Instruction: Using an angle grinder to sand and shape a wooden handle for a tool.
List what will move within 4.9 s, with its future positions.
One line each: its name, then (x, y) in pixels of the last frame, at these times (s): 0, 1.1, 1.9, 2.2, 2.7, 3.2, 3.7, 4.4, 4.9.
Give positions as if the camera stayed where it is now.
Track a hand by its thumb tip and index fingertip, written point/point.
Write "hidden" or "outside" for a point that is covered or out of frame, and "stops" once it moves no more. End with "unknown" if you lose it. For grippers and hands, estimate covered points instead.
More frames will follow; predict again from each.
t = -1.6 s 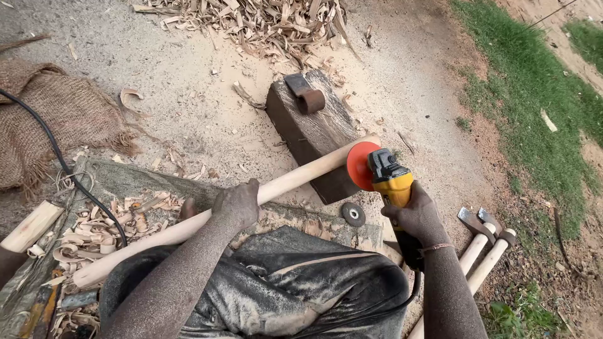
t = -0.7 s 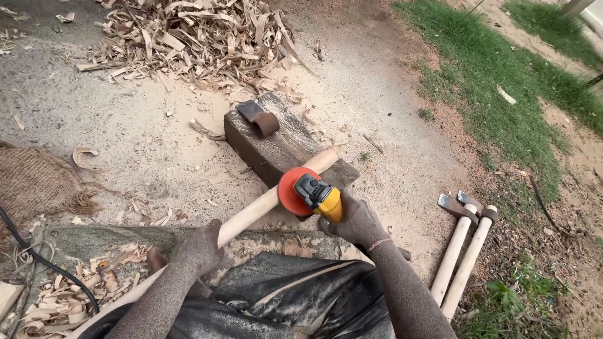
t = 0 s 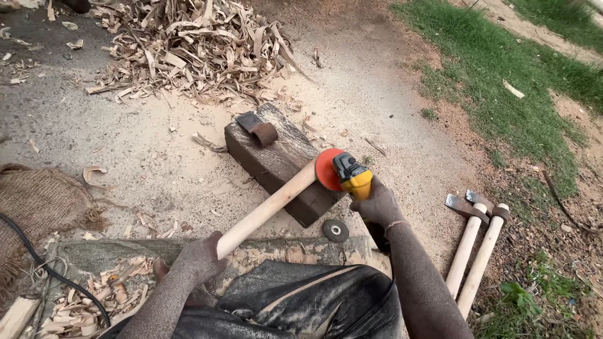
yellow angle grinder with orange disc: (358, 186) (344, 211) (363, 200) (348, 206) (344, 211) (343, 200) (340, 200) (348, 194) (362, 193)
left hand: (225, 263)/(220, 244) (219, 267)/(218, 247) (222, 275)/(223, 250) (223, 279)/(222, 256) (221, 253)/(219, 240) (228, 262)/(223, 243) (230, 266)/(228, 243) (232, 257)/(224, 240) (235, 260)/(229, 237)
right hand: (351, 209)/(360, 184) (345, 233)/(353, 207) (357, 222)/(367, 198) (344, 225)/(353, 201) (341, 229)/(352, 206) (339, 221)/(349, 196) (340, 218)/(352, 194) (344, 218)/(352, 192) (355, 214)/(364, 193)

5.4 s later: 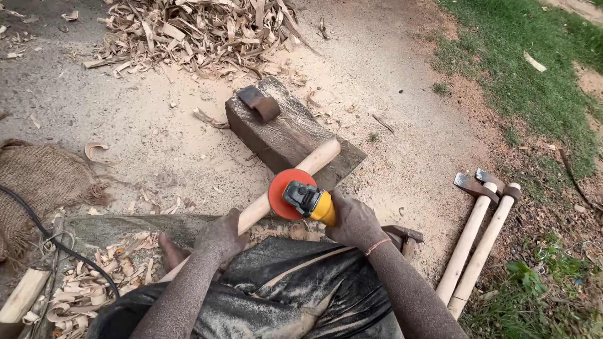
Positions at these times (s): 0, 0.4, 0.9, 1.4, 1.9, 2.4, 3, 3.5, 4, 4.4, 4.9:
yellow angle grinder with orange disc: (324, 209) (341, 189) (344, 187) (347, 185) (359, 184) (369, 172) (350, 190) (351, 195) (343, 195) (343, 189) (353, 187)
left hand: (247, 237)/(238, 222) (248, 240)/(241, 220) (249, 243)/(244, 223) (246, 246)/(245, 222) (248, 247)/(249, 226) (251, 240)/(239, 214) (252, 232)/(243, 215) (252, 238)/(249, 219) (256, 239)/(253, 222) (261, 238)/(253, 219) (257, 238)/(248, 223)
right hand: (331, 230)/(333, 200) (342, 209)/(350, 184) (346, 208)/(354, 180) (346, 206)/(354, 179) (353, 203)/(367, 176) (362, 192)/(373, 168) (340, 206)/(354, 186) (339, 212)/(352, 190) (339, 216)/(344, 189) (341, 212)/(349, 186) (343, 209)/(358, 185)

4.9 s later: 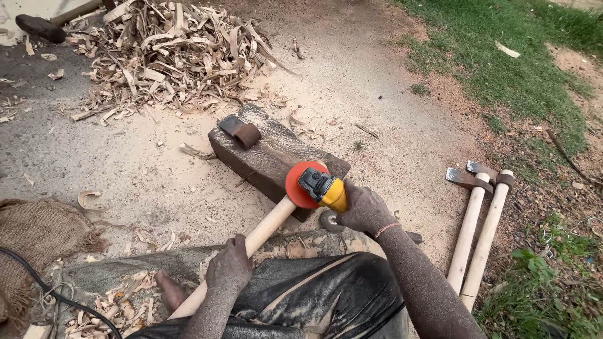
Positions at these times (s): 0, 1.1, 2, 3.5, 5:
long pale wooden handle: (228, 264) (227, 262) (223, 260) (235, 211) (231, 216)
yellow angle grinder with orange disc: (334, 196) (319, 213) (366, 182) (393, 219) (391, 229)
left hand: (251, 259)/(240, 245) (253, 259)/(248, 240) (251, 256)/(252, 247) (268, 211)/(267, 196) (273, 216)/(266, 202)
right hand: (328, 218)/(340, 193) (325, 232)/(326, 206) (356, 200)/(365, 178) (391, 217)/(381, 214) (392, 226)/(381, 224)

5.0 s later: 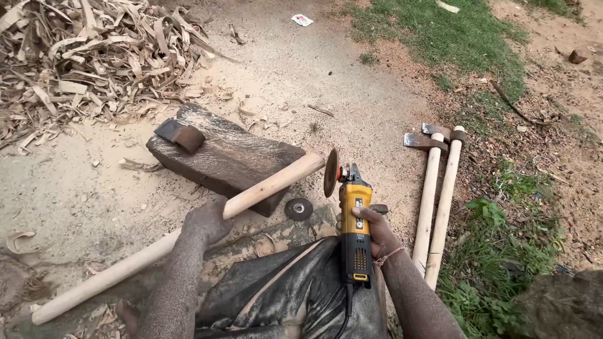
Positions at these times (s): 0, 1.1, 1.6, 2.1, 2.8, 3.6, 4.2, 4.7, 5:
yellow angle grinder with orange disc: (355, 212) (362, 206) (362, 202) (364, 207) (363, 206) (367, 200) (360, 203) (353, 204) (354, 207)
left hand: (233, 224)/(224, 211) (233, 223)/(227, 205) (233, 225)/(227, 209) (246, 222)/(230, 210) (250, 212)/(232, 204) (250, 212)/(233, 203) (246, 205)/(229, 202) stops
right hand: (355, 210)/(346, 208) (358, 207)/(349, 206) (353, 206)/(355, 199) (355, 209)/(355, 201) (359, 208)/(349, 206) (359, 203)/(358, 196) (355, 206)/(354, 200) (345, 204)/(345, 197) (346, 206)/(346, 202)

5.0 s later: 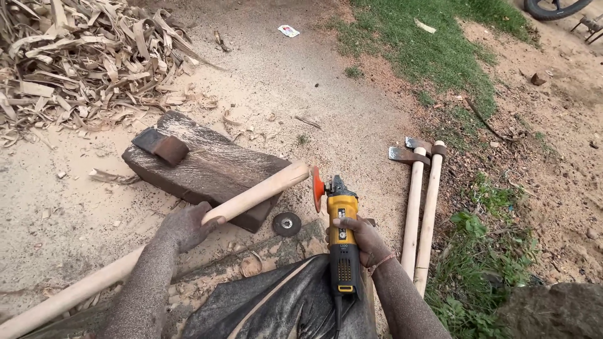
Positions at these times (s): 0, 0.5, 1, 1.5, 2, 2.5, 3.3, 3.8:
long pale wooden handle: (158, 249) (156, 247) (158, 247) (150, 247) (152, 249) (170, 228) (166, 231) (162, 252)
yellow angle grinder with orange disc: (343, 221) (342, 222) (358, 200) (335, 191) (354, 194) (344, 196) (336, 192) (350, 195)
left hand: (225, 220)/(208, 216) (220, 210)/(207, 218) (222, 210)/(205, 218) (224, 210)/(207, 214) (227, 212)/(208, 213) (224, 208)/(207, 211) (203, 190)/(192, 206) (229, 230)/(204, 208)
right hand: (334, 221)/(334, 216) (331, 222)/(332, 219) (340, 216)/(356, 190) (328, 212)/(340, 184) (342, 207)/(351, 185) (332, 204)/(339, 190) (327, 199)/(332, 186) (338, 207)/(345, 187)

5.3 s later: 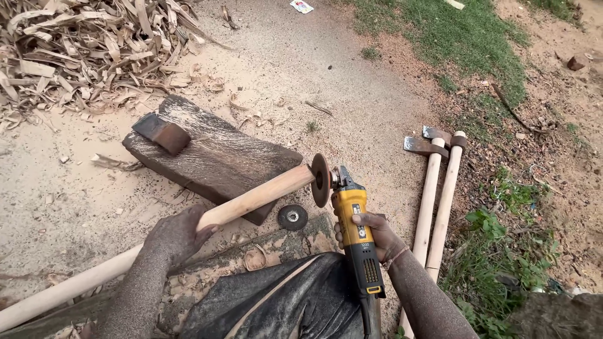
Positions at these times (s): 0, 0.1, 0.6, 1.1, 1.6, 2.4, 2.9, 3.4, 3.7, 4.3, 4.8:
yellow angle grinder with orange disc: (354, 217) (356, 223) (349, 225) (351, 225) (356, 225) (351, 225) (352, 223) (363, 226) (355, 217) (362, 204) (358, 200)
left hand: (219, 229)/(203, 223) (219, 229)/(204, 221) (224, 228)/(206, 221) (226, 228)/(209, 212) (231, 231)/(212, 207) (225, 223)/(208, 218) (227, 225)/(212, 216) (224, 218)/(208, 219) (220, 212)/(205, 223) (228, 222)/(204, 214) (221, 210)/(206, 223)
right hand: (353, 220)/(338, 217) (356, 224)/(339, 221) (350, 225)/(333, 220) (351, 224)/(334, 222) (356, 227)/(339, 223) (350, 228)/(335, 221) (350, 225)/(335, 221) (359, 232)/(353, 217) (344, 222)/(349, 208) (348, 211)/(358, 198) (343, 215)/(358, 192)

